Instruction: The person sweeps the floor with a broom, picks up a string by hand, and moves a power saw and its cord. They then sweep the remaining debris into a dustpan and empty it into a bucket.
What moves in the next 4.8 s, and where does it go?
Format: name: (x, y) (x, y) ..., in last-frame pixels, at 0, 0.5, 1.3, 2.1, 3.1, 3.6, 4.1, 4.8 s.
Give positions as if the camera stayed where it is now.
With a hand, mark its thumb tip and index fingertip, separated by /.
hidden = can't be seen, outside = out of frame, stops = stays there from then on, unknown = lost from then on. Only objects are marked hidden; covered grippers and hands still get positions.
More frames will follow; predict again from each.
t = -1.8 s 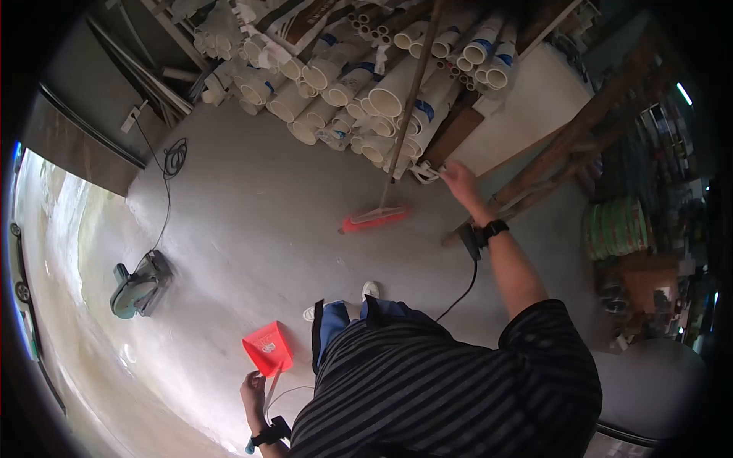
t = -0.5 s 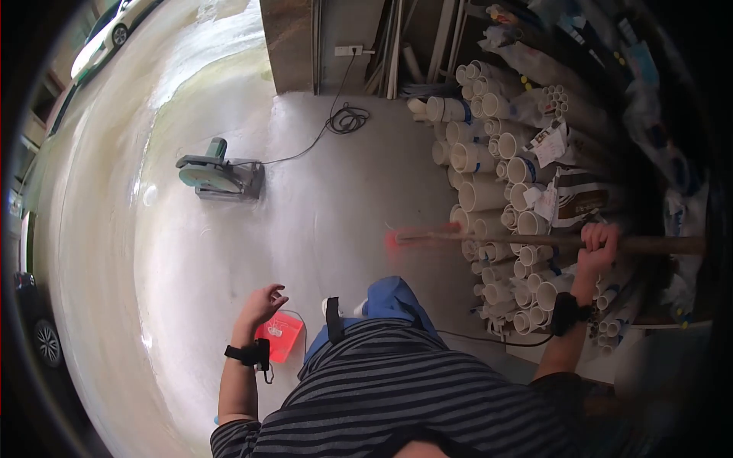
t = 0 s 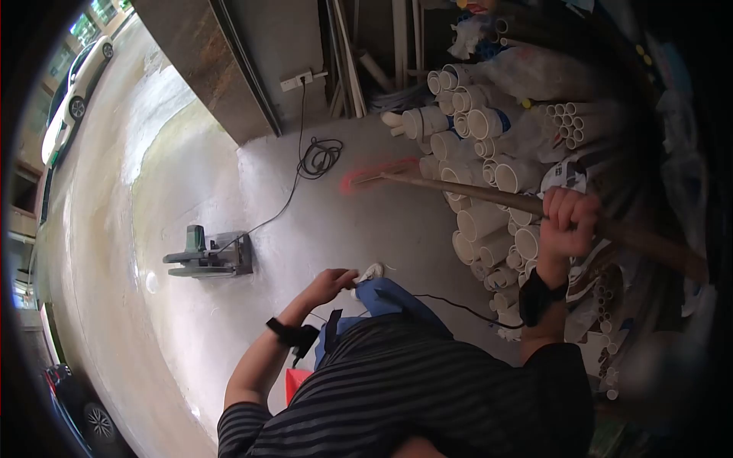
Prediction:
red broom with wooden handle: (458, 189) (404, 132) (414, 123) (449, 208) (450, 243) (439, 251) (393, 297) (375, 312)
left hand: (356, 271)/(359, 276) (416, 148)/(417, 153) (428, 157)/(426, 161) (457, 231)/(455, 234) (449, 263)/(448, 264) (437, 275)/(434, 275) (389, 334)/(387, 334) (373, 345)/(368, 347)
right hand: (583, 206)/(578, 219) (616, 222)/(625, 224) (521, 159)/(511, 163) (557, 380)/(555, 378) (475, 429)/(469, 430) (424, 413)/(417, 420) outside outside

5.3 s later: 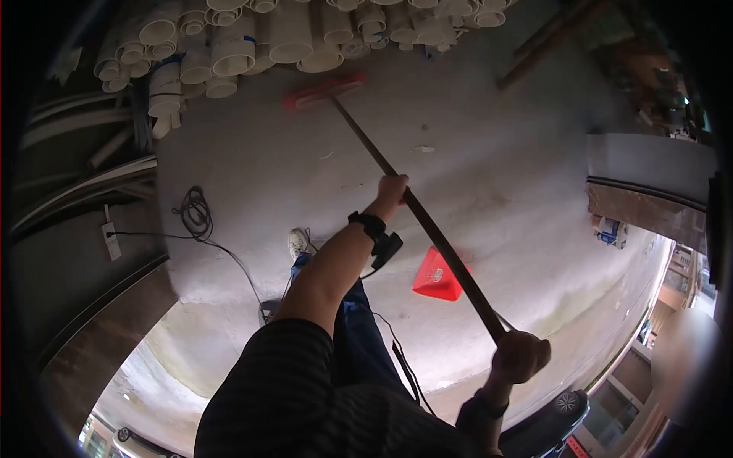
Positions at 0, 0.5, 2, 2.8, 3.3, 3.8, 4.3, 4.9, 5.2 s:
red broom with wooden handle: (384, 166) (430, 226) (312, 146) (259, 155) (284, 154) (283, 153) (160, 212) (181, 204) (137, 217)
black coiled power cord: (196, 213) (196, 213) (196, 213) (176, 245) (206, 239) (195, 256) (144, 305) (141, 317) (140, 308)
left hand: (408, 176)/(408, 183) (430, 238)/(429, 243) (209, 226)/(202, 219) (188, 256)/(187, 254) (213, 254)/(210, 251) (209, 271)/(209, 267) (164, 326)/(160, 321) (159, 330)/(156, 327) (158, 320)/(155, 317)
right hand: (525, 338)/(523, 353) (650, 337)/(652, 324) (338, 194)/(338, 192) (298, 195)/(299, 192) (309, 198)/(306, 194) (320, 185)/(319, 181) (178, 213)/(186, 207) (188, 190)/(195, 177) (134, 193)/(137, 180)

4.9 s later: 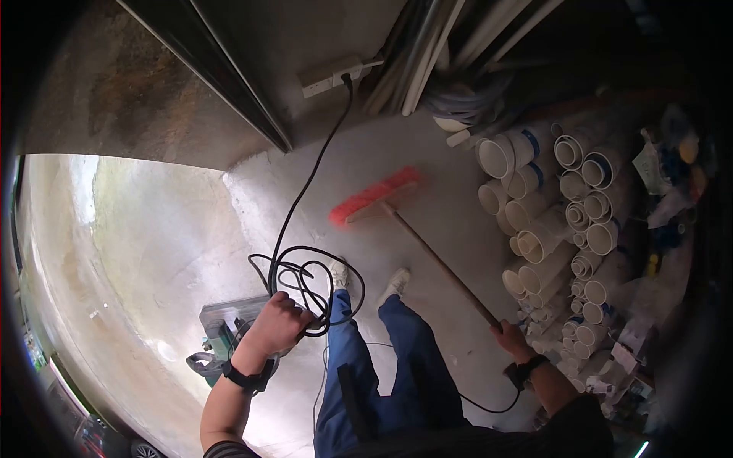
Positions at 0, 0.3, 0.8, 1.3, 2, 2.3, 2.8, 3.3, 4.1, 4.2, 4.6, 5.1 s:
red broom with wooden handle: (441, 263) (413, 186) (395, 185) (417, 261) (415, 336) (418, 293) (397, 363) (452, 282) (440, 360) (454, 347) (401, 404) (501, 371)
black coiled power cord: (307, 289) (325, 283) (351, 275) (313, 290) (278, 317) (303, 334) (301, 324) (307, 324) (332, 332) (329, 333) (306, 325) (321, 343)
left hand: (303, 328)/(305, 321) (323, 325)/(326, 319) (355, 317)/(358, 315) (300, 329)/(300, 325) (257, 333)/(258, 331) (274, 341)/(275, 342) (277, 332)/(280, 332) (277, 336)/(283, 335) (306, 345)/(309, 345) (302, 346)/(307, 346) (274, 341)/(279, 337) (293, 357)/(294, 349)
right hand: (494, 329)/(503, 330) (472, 211)/(482, 209) (467, 208)/(476, 208) (471, 307)/(480, 308) (439, 407)/(442, 411) (439, 375)/(440, 382) (405, 429)/(405, 435) (451, 351)/(446, 362) (436, 426)/(428, 433) (450, 405)/(442, 414) outside (522, 445)/(526, 445)

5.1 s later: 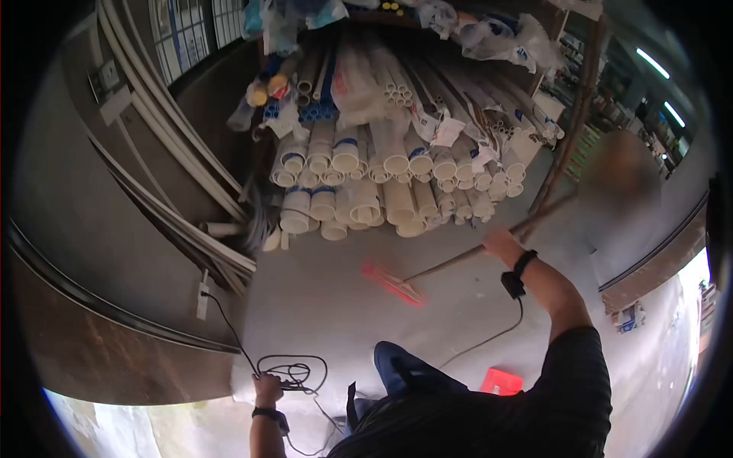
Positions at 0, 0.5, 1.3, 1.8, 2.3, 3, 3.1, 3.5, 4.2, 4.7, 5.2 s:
red broom with wooden handle: (456, 260) (382, 239) (357, 300) stops
black coiled power cord: (291, 373) (286, 365) (254, 366) (272, 394) (282, 409) (288, 405) (287, 410) (303, 425) (300, 407) (331, 383) (332, 372)
left hand: (279, 387)/(279, 385) (267, 369)/(265, 366) (241, 384)/(225, 388) (292, 422)/(291, 415) (277, 422)/(284, 408) (276, 429)/(278, 416) (276, 425)/(278, 413) (292, 415)/(292, 419) (322, 447)/(325, 446) outside outside
right hand: (490, 250)/(493, 245) (378, 205)/(375, 199) (233, 355)/(244, 357) (252, 394)/(257, 396) (288, 411)/(290, 408) (295, 407)/(298, 409) (294, 413)/(298, 415) (298, 430)/(305, 427) (296, 398)/(296, 399) (332, 380)/(332, 377) (345, 376)/(344, 374)

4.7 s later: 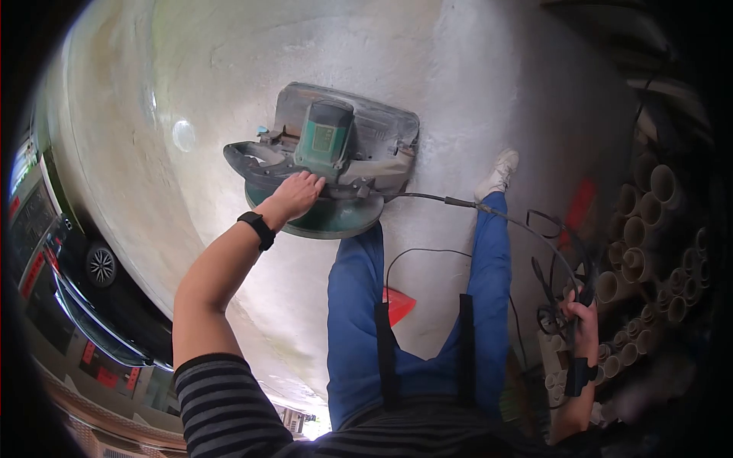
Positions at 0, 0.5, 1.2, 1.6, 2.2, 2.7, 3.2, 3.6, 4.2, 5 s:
black coiled power cord: (561, 275) (573, 279) (687, 329) hidden (703, 280) (698, 283) (682, 279) (703, 241) (678, 113) hidden
green power saw: (324, 160) (327, 158) (445, 194) (572, 147) (601, 117) (609, 105) (602, 104) (608, 107) stops
left hand: (314, 192)/(324, 179) (328, 195)/(326, 189) (509, 317)/(481, 285) (650, 255)/(637, 214) (656, 168)/(652, 156) (655, 149)/(651, 145) (646, 143)/(640, 138) (652, 152)/(649, 148) (675, 183)/(675, 174) (682, 315)/(692, 285)
right hand: (575, 305)/(577, 300) (566, 319)/(568, 315) (669, 364)/(671, 359) unknown

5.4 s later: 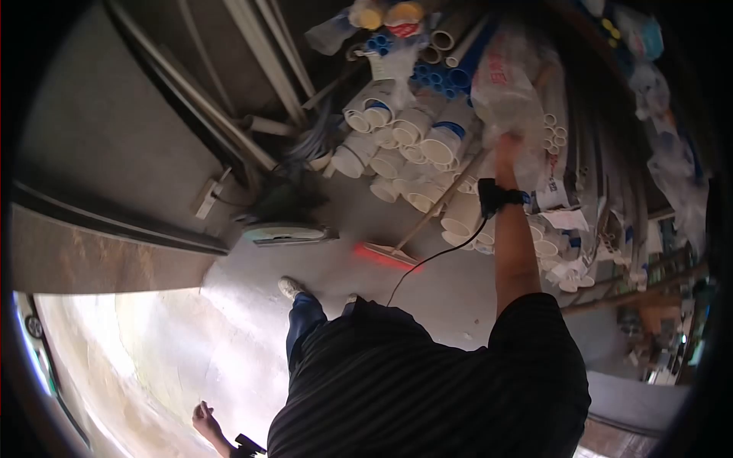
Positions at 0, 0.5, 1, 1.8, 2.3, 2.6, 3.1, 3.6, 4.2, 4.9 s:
red broom with wooden handle: (441, 203) (428, 220) (362, 287) (269, 347) (302, 439) (301, 436) (293, 422) (270, 417) (270, 442) (324, 431)
left hand: (203, 403)/(206, 405) (222, 453)/(221, 452) (254, 358)/(260, 354) (250, 352)/(251, 353) outside outside (284, 447)/(281, 448) (261, 449)/(257, 449) outside (328, 456)/(323, 456)
right hand: (500, 140)/(506, 140) (461, 162)/(460, 173) (360, 347)/(368, 347) (238, 456)/outside outside unknown

